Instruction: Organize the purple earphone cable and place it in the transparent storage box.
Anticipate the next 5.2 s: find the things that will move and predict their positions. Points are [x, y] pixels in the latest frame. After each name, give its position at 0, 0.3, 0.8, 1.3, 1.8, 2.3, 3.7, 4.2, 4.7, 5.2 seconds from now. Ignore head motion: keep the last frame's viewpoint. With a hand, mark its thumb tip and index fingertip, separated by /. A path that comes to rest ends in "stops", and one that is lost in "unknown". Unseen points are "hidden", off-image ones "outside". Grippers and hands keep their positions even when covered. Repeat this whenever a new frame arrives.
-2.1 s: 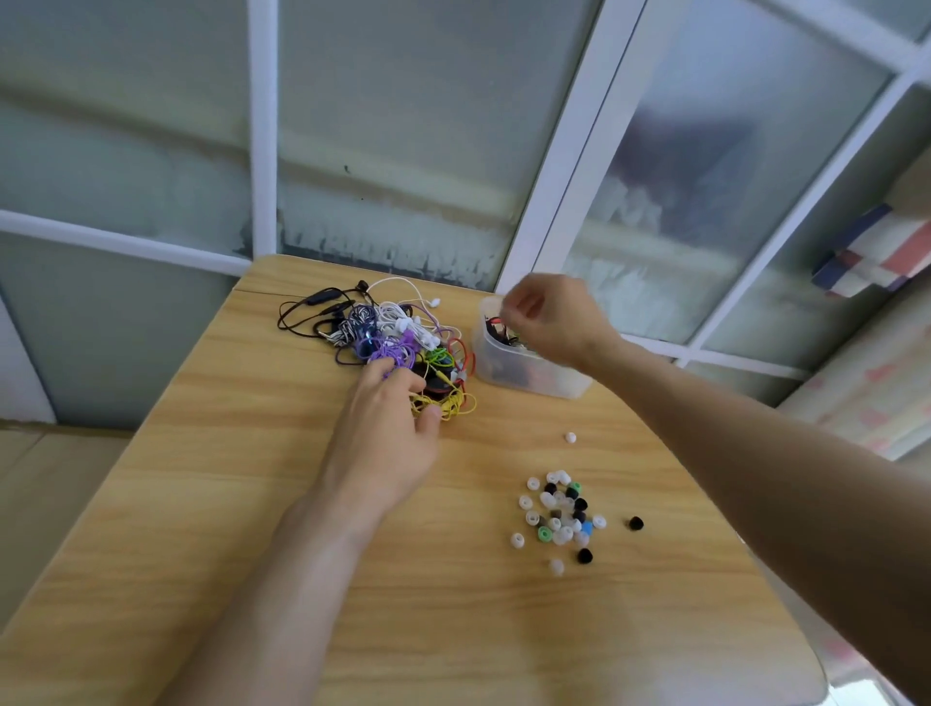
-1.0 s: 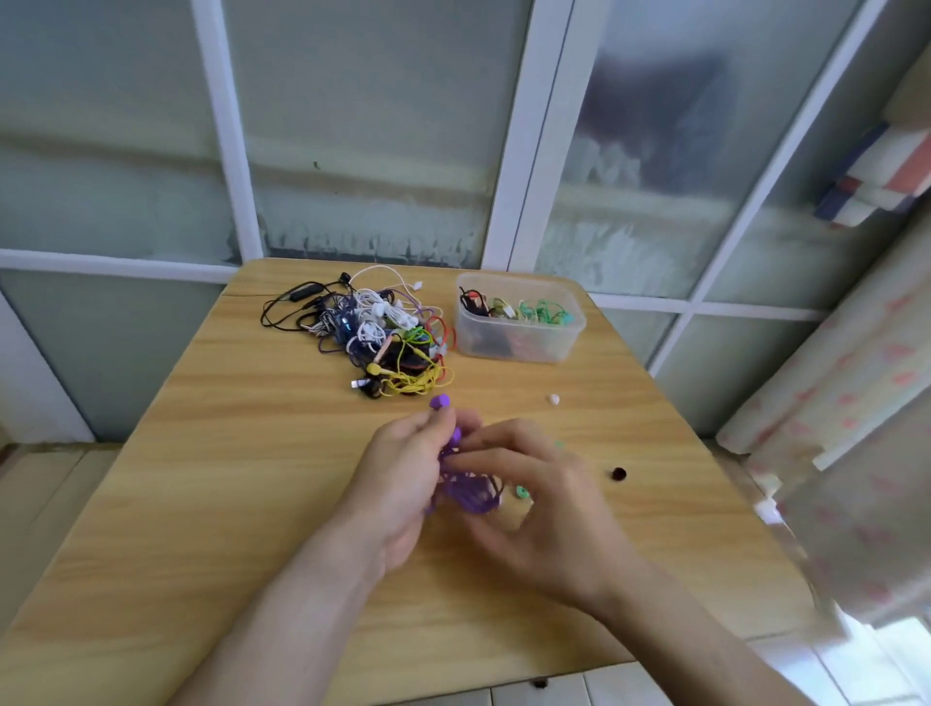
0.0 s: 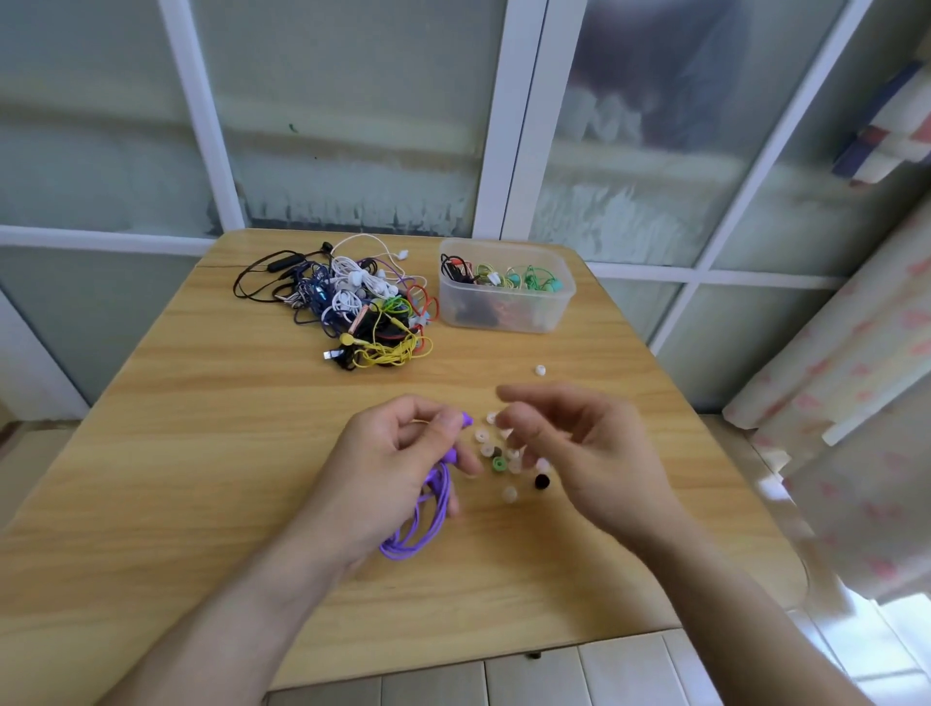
purple earphones: [425, 505] [419, 502] [428, 507] [423, 507] [432, 494] [427, 493] [418, 523] [416, 511] [417, 526] [412, 514]
white silicone ear tip: hidden hidden hidden hidden [470, 399] [466, 398] [478, 447] [467, 436] [476, 448] [471, 431]
left hand: [461, 414]/[469, 428] [448, 410]/[459, 424] [461, 415]/[471, 429] [452, 415]/[463, 429] [450, 402]/[460, 411] [448, 400]/[458, 406] [466, 450]/[458, 468] [455, 432]/[449, 450] [463, 445]/[451, 465] [455, 431]/[446, 451]
right hand: [512, 410]/[500, 400] [543, 393]/[530, 392] [530, 408]/[525, 407] [489, 409]/[491, 416] [474, 414]/[476, 394] [477, 420]/[473, 396] [481, 460]/[478, 436] [478, 438]/[472, 428] [483, 450]/[474, 446] [477, 431]/[462, 428]

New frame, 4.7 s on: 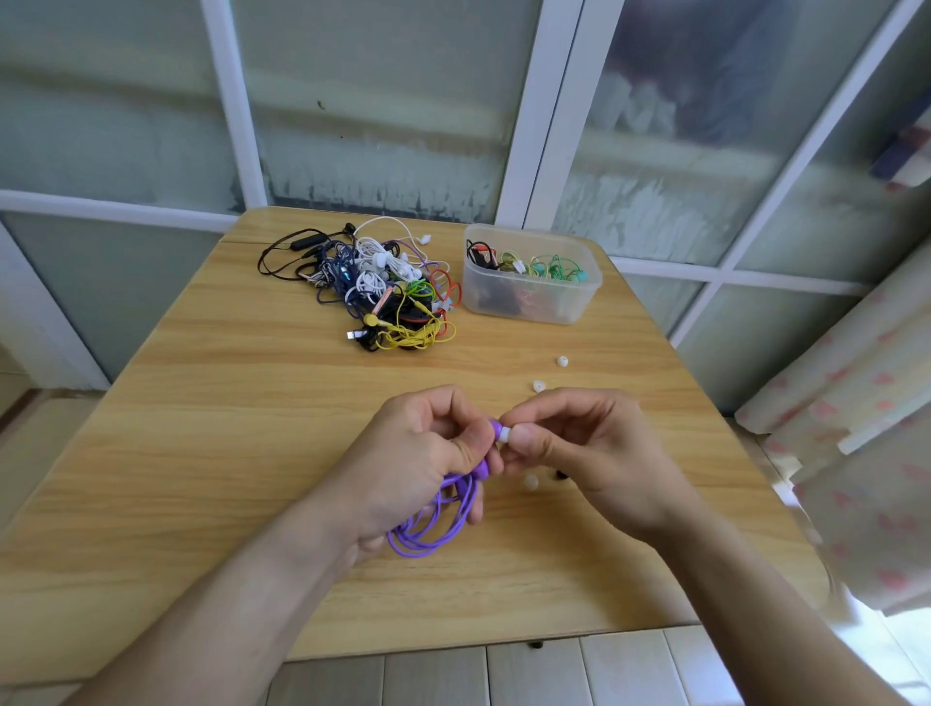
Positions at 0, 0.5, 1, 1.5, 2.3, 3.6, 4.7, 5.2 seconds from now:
purple earphones: [442, 508] [438, 495] [441, 501] [446, 507] [435, 507] [421, 451] [440, 455] [440, 442]
white silicone ear tip: [505, 434] [502, 415] [495, 425] [502, 421] [506, 435] [437, 376] hidden [429, 363]
left hand: [490, 431]/[479, 449] [484, 416]/[474, 435] [488, 423]/[479, 440] [492, 416]/[479, 436] [506, 439]/[493, 458] [429, 363]/[448, 382] [451, 380]/[469, 368] [460, 393]/[459, 346]
right hand: [512, 436]/[502, 432] [509, 416]/[492, 413] [508, 431]/[493, 422] [507, 432]/[490, 415] [522, 450]/[499, 428] [537, 388]/[516, 385] [503, 414]/[506, 388] [504, 411]/[506, 386]

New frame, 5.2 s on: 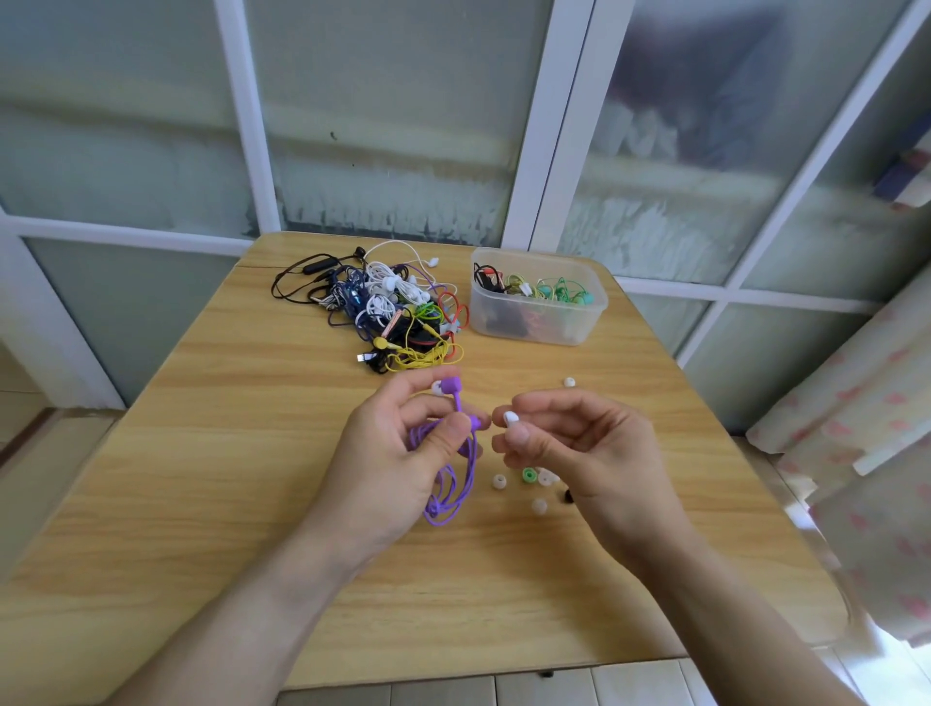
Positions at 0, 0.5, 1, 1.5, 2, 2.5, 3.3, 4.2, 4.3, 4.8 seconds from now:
purple earphones: [449, 466] [461, 479] [461, 491] [461, 497] [449, 507] [447, 520] [454, 493] [446, 513] [447, 515] [453, 527]
white silicone ear tip: [438, 387] [446, 408] hidden hidden hidden hidden hidden hidden hidden hidden
white silicone ear tip: [511, 418] [492, 421] [508, 419] [498, 420] [499, 437] [497, 455] [496, 446] [495, 435] [496, 440] [495, 447]
left hand: [469, 417]/[468, 371] [470, 405]/[478, 396] [494, 418]/[495, 401] [491, 425]/[484, 417] [492, 440]/[481, 443] [496, 465]/[480, 458] [492, 454]/[475, 441] [492, 443]/[483, 446] [498, 448]/[484, 452] [497, 453]/[472, 450]
right hand: [512, 435]/[514, 410] [490, 443]/[494, 416] [501, 430]/[507, 417] [498, 450]/[501, 419] [505, 439]/[491, 423] [505, 473]/[481, 460] [512, 476]/[484, 440] [510, 441]/[498, 425] [508, 447]/[497, 433] [497, 456]/[495, 448]

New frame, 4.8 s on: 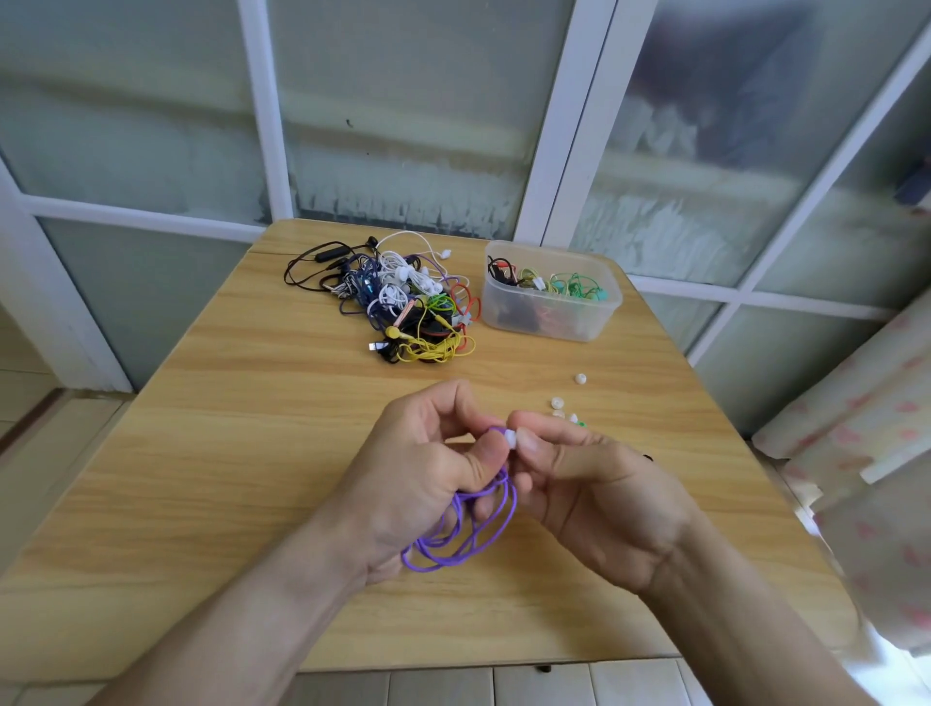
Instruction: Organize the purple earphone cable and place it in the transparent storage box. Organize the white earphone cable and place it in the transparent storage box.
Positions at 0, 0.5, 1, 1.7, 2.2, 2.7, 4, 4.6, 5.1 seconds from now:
purple earphones: [465, 517] [471, 486] [483, 492] [492, 460] [496, 396] [544, 233] [551, 264] stops
white earphones: [412, 277] [412, 277] [412, 277] [412, 277] [412, 277] [412, 277] [413, 237] [490, 421] [489, 481]
white silicone ear tip: [511, 438] [512, 414] [517, 407] [501, 391] [506, 359] hidden hidden hidden hidden
left hand: [511, 444]/[487, 440] [509, 420]/[494, 420] [509, 410]/[514, 403] [493, 396]/[496, 388] [497, 369]/[482, 331] [423, 341]/[416, 311] [406, 286]/[404, 287] [464, 403]/[479, 388] [503, 465]/[498, 435]
right hand: [513, 447]/[511, 439] [522, 429]/[505, 416] [526, 422]/[521, 403] [502, 433]/[511, 378] [505, 389]/[501, 356] [562, 216]/[562, 194] [433, 260]/[420, 275] [516, 440]/[511, 412] [518, 454]/[508, 433]

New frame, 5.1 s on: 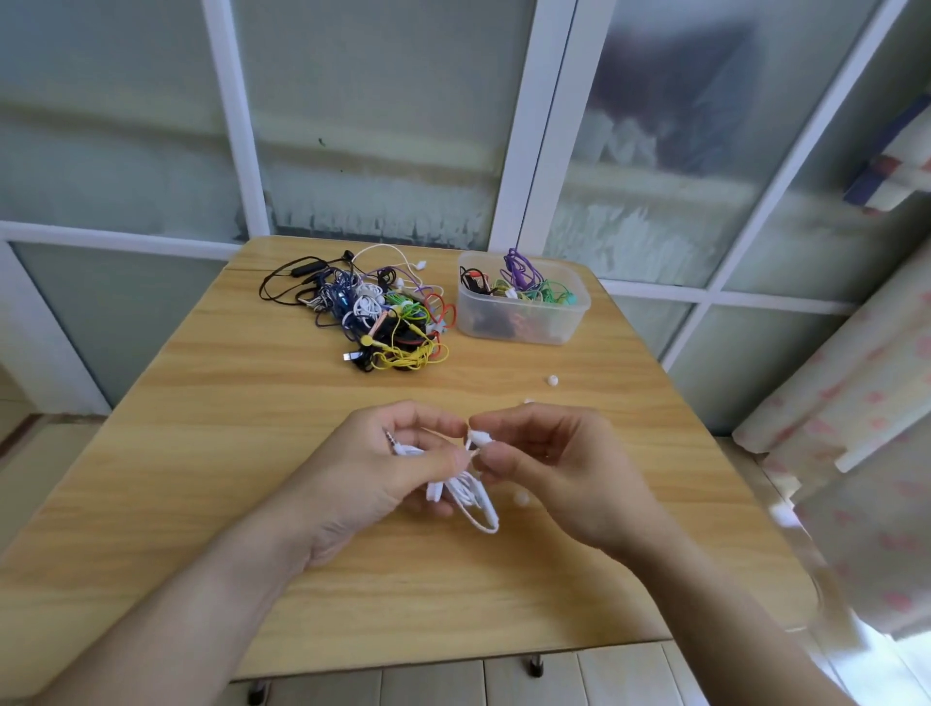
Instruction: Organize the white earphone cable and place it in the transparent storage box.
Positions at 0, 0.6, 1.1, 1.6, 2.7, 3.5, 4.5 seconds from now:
white earphones: [455, 479] [466, 485] [443, 487] [445, 495] [463, 497] [473, 493] [468, 504]
white silicone ear tip: hidden hidden hidden hidden hidden [492, 435] [481, 454]
left hand: [471, 464]/[467, 436] [477, 424]/[488, 433] [448, 436]/[469, 425] [452, 455]/[464, 438] [465, 448]/[476, 430] [474, 436]/[493, 429] [463, 450]/[469, 452]
right hand: [486, 454]/[477, 434] [478, 460]/[490, 420] [544, 437]/[542, 431] [547, 432]/[527, 430] [542, 451]/[537, 456] [495, 452]/[485, 434] [489, 463]/[470, 453]

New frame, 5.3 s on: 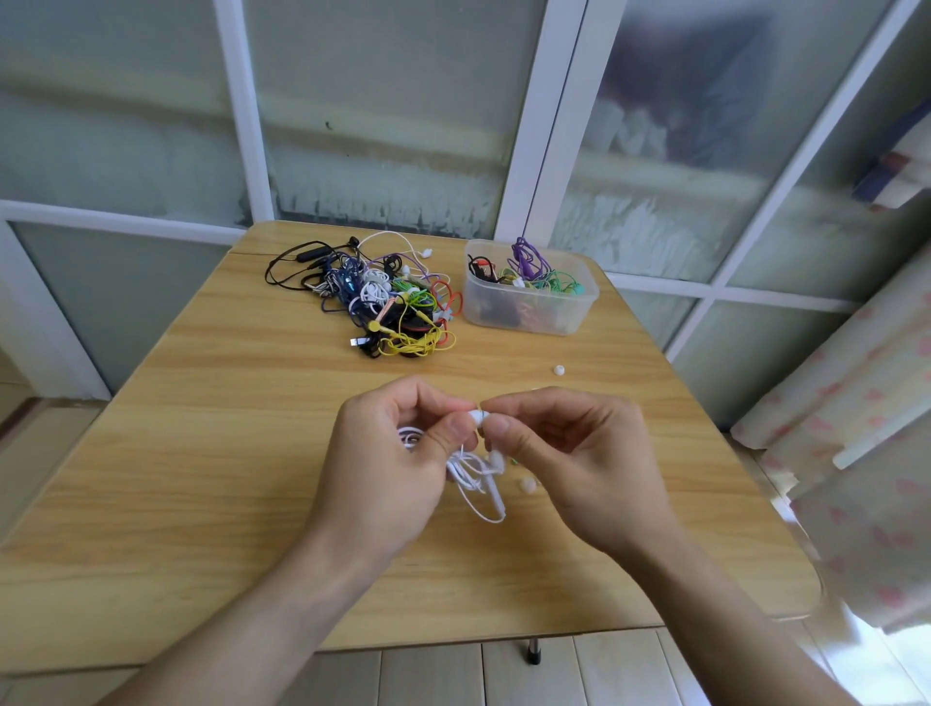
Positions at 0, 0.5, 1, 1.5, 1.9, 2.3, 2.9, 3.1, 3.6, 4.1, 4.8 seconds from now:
white earphones: [467, 467] [464, 461] [456, 444] [473, 477] [480, 495] [474, 495] [475, 503] [478, 511] [477, 519] [466, 514] [451, 512]
white silicone ear tip: [482, 418] [473, 400] [455, 391] [481, 433] [488, 444] [495, 457] [493, 477] [496, 484] [495, 490] [484, 485] [460, 480]
translucent silicone ear tip: hidden hidden hidden hidden hidden hidden [514, 441] [514, 441] [514, 441] [507, 432] [439, 370]
left hand: [470, 414]/[474, 416] [455, 399]/[459, 396] [441, 397]/[460, 386] [465, 422]/[472, 402] [508, 440]/[499, 420] [494, 430]/[503, 445] [484, 440]/[488, 453] [489, 449]/[490, 463] [492, 455]/[491, 467] [477, 450]/[479, 461] [463, 447]/[460, 459]
right hand: [489, 425]/[482, 415] [511, 411]/[501, 381] [486, 469]/[499, 438] [503, 437]/[488, 420] [509, 428]/[511, 415] [570, 391]/[558, 388] [532, 443]/[533, 441] [531, 441]/[529, 440] [525, 435]/[532, 445] [516, 434]/[531, 446] [518, 417]/[507, 416]

